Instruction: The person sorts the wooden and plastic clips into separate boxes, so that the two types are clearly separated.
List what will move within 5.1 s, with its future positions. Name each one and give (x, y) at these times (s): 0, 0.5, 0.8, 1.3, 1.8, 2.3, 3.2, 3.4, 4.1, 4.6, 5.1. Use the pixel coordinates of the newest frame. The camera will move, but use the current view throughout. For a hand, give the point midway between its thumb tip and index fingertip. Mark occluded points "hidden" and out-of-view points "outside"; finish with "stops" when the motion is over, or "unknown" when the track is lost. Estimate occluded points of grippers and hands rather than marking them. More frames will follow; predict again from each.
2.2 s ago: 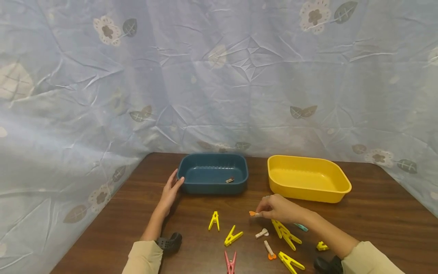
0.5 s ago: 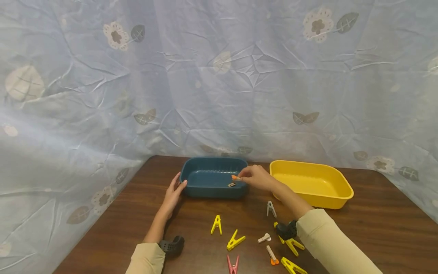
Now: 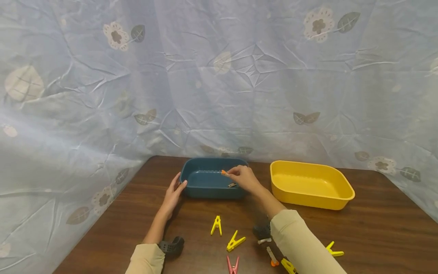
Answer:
small wooden clip with orange ornament: (226, 173) (226, 176) (226, 177) (226, 177) (225, 177) (225, 178) (225, 187) stops
right hand: (227, 175) (228, 177) (227, 178) (227, 178) (227, 178) (227, 178) (234, 181) (246, 202) (263, 239) stops

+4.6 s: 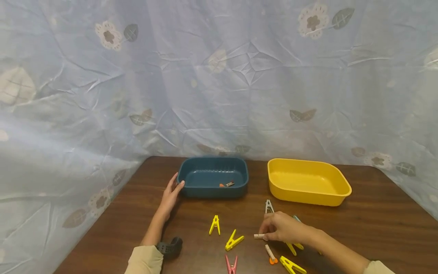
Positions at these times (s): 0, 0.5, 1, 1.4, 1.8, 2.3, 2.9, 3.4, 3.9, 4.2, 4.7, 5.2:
small wooden clip with white ornament: (260, 236) (260, 236) (259, 232) (253, 218) (246, 206) (239, 194) (233, 182) (231, 178) (225, 178) (225, 179) (225, 179) (222, 178)
right hand: (261, 237) (261, 236) (259, 231) (253, 217) (246, 205) (240, 194) (234, 182) (231, 179) (226, 178) (226, 180) (226, 178) (222, 179)

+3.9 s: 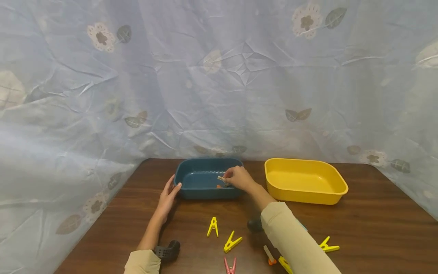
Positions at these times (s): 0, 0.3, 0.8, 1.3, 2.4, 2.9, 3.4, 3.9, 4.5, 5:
small wooden clip with round orange ornament: (270, 255) (270, 255) (270, 255) (270, 255) (270, 255) (270, 255) (270, 255) (266, 253) (263, 251) (261, 243)
right hand: (223, 179) (224, 180) (224, 179) (220, 180) (228, 170) (253, 204) (266, 247) (265, 251) (262, 250) (262, 243)

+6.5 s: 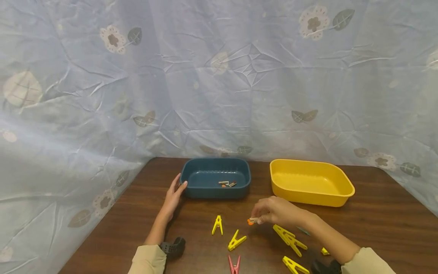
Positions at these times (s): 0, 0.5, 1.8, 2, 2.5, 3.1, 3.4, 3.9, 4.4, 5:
small wooden clip with round orange ornament: (253, 221) (245, 205) (226, 177) stops
right hand: (253, 220) (245, 205) (226, 177) stops

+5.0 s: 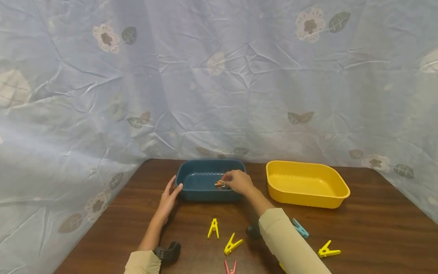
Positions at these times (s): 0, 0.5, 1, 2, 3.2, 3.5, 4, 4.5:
right hand: (222, 182) (223, 181) (237, 161) (343, 188) stops

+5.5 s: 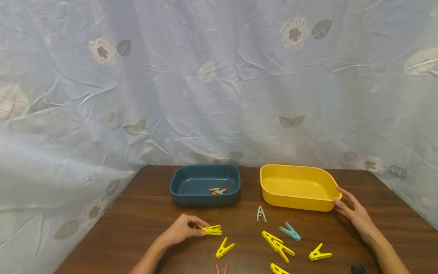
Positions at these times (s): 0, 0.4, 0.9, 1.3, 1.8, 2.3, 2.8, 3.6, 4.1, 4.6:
yellow plastic clip: (212, 231) (216, 224) (229, 210) (245, 195) (259, 181) (277, 180) (286, 182) (284, 186) hidden hidden
left hand: (207, 229) (210, 222) (222, 206) (238, 192) (254, 180) (270, 178) (279, 180) (277, 184) (277, 183) (271, 181)

